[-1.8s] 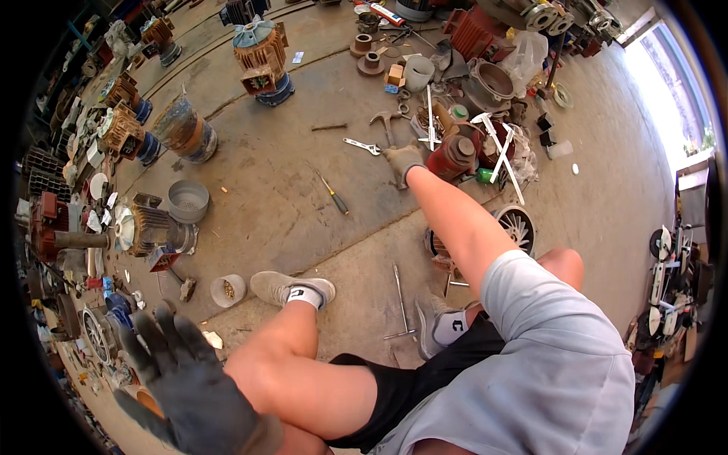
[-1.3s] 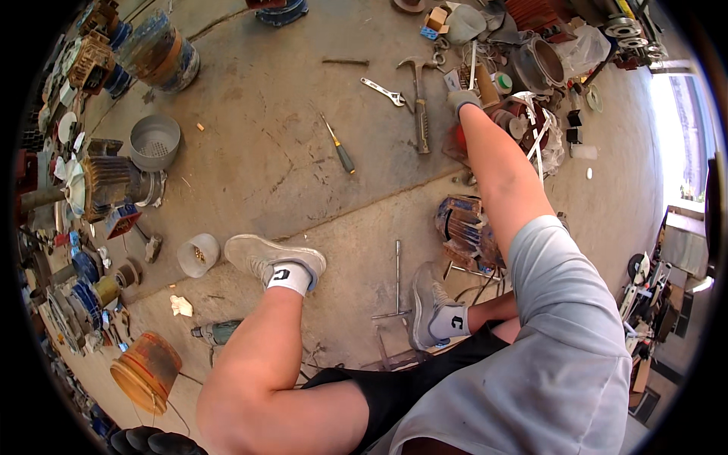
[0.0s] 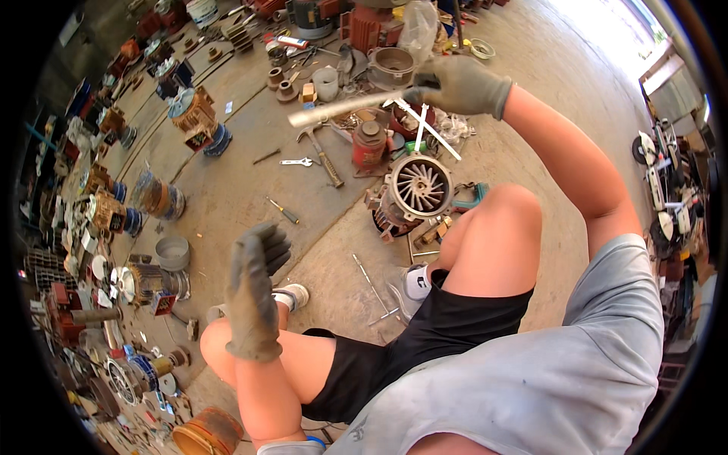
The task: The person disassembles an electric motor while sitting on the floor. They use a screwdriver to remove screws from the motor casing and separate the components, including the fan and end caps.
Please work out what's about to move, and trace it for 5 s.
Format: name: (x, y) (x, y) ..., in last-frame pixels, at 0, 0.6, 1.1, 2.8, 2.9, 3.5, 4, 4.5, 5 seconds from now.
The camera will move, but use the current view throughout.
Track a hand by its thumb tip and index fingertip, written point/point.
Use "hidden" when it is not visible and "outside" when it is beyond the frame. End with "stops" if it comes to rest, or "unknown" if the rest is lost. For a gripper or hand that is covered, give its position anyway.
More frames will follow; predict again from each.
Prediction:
steel vernier depth gauge: (370, 101) (431, 164) (422, 168) (423, 164) (417, 170) (433, 204) (431, 210) (427, 176) (419, 167)
left hand: (248, 241)/(271, 226) (378, 181)/(359, 175) (376, 162)/(374, 166) (376, 164)/(371, 166) (372, 172)/(368, 173) (389, 209)/(382, 214) (384, 211)/(381, 214) (380, 179)/(371, 181) (374, 166)/(367, 168)
right hand: (411, 99)/(422, 86) (459, 166)/(460, 156) (452, 169)/(457, 159) (446, 163)/(452, 152) (443, 166)/(448, 155) (460, 200)/(464, 191) (457, 203)/(462, 197) (451, 173)/(457, 170) (445, 163)/(453, 158)

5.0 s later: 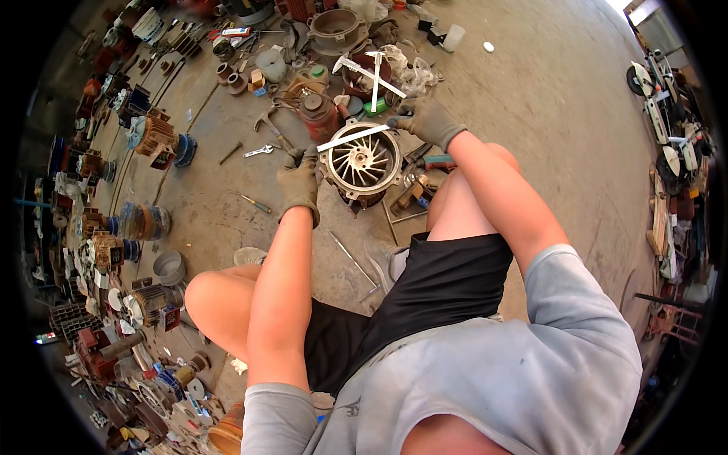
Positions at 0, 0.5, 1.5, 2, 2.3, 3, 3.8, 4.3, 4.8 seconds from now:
steel vernier depth gauge: (359, 135) (351, 127) (305, 247) (296, 268) (298, 266) (303, 267) (301, 236) (288, 203) (170, 336)
left hand: (313, 146)/(309, 149) (303, 141)/(300, 145) (269, 247)/(296, 241) (267, 252)/(291, 238) (271, 251)/(296, 237) (278, 244)/(305, 246) (271, 216)/(298, 208) (254, 194)/(285, 182) (135, 324)/(140, 303)
right hand: (392, 124)/(403, 115) (383, 118)/(390, 103) (351, 236)/(340, 212) (370, 177)/(365, 153) (372, 175)/(366, 153) (368, 166)/(362, 142) (387, 157)/(373, 138) (360, 123)/(354, 107) (222, 220)/(205, 185)

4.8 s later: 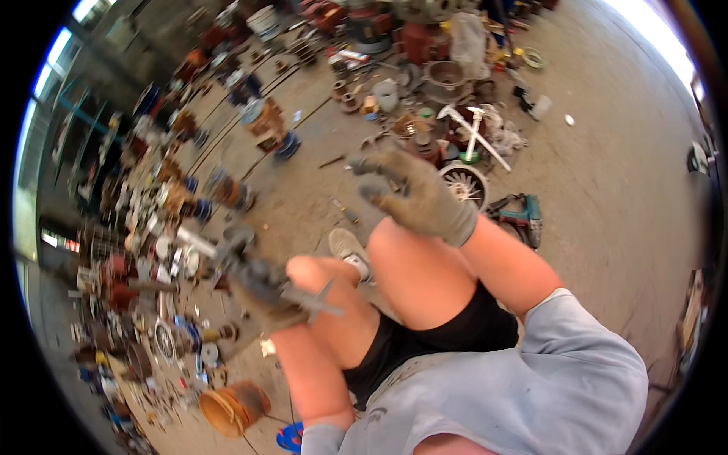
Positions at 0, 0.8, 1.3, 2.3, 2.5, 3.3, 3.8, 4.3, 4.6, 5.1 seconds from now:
steel vernier depth gauge: (259, 275) (251, 269) (306, 232) (365, 286) (371, 305) (382, 233) (451, 129) (307, 152) (275, 165) (287, 181)
blue cable reel: (292, 437) (292, 437) (292, 437) (292, 437) (292, 437) outside (312, 444) (297, 442) stops
left hand: (226, 252)/(243, 236) (237, 225)/(250, 216) (295, 191)/(312, 189) (395, 318)/(395, 304) (391, 332)/(391, 317) (267, 449)/outside outside (265, 397)/(257, 401) (237, 362)/(246, 366) (221, 359)/(228, 358)
right hand: (372, 194)/(368, 164) (525, 205)/(517, 204) (462, 266)/(459, 256) (409, 330)/(400, 317) (406, 343)/(397, 328) (387, 231)/(372, 227) (443, 159)/(427, 130) (322, 174)/(319, 166) (284, 184)/(289, 178) (292, 202)/(302, 194)

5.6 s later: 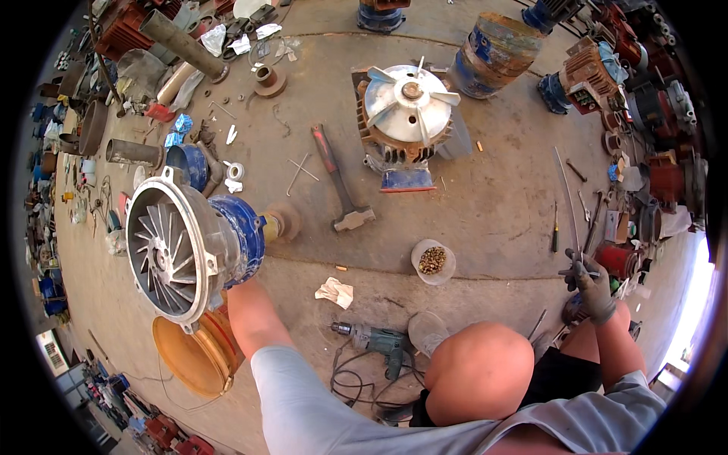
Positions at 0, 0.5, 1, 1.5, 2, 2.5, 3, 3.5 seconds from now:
steel vernier depth gauge: (573, 227) (621, 270) (627, 400) (622, 393) (616, 367) (617, 358) (658, 350) (644, 339)
grey grinding disc: hidden (327, 365) hidden (643, 382) (637, 376) (643, 361) (639, 351) (639, 356)
left hand: (209, 243)/(216, 239) (309, 370)/(308, 350) (632, 426)/(649, 388) (640, 382)/(639, 366) (627, 359)/(626, 354) (630, 347)/(627, 342) (681, 333)/(681, 316) (673, 317)/(672, 301)
right hand: (577, 263)/(568, 253) (617, 316)/(605, 303) (618, 416)/(613, 403) (611, 418)/(617, 394) (614, 389)/(644, 358) (618, 369)/(639, 341) (614, 357)/(631, 334) (615, 360)/(630, 338)

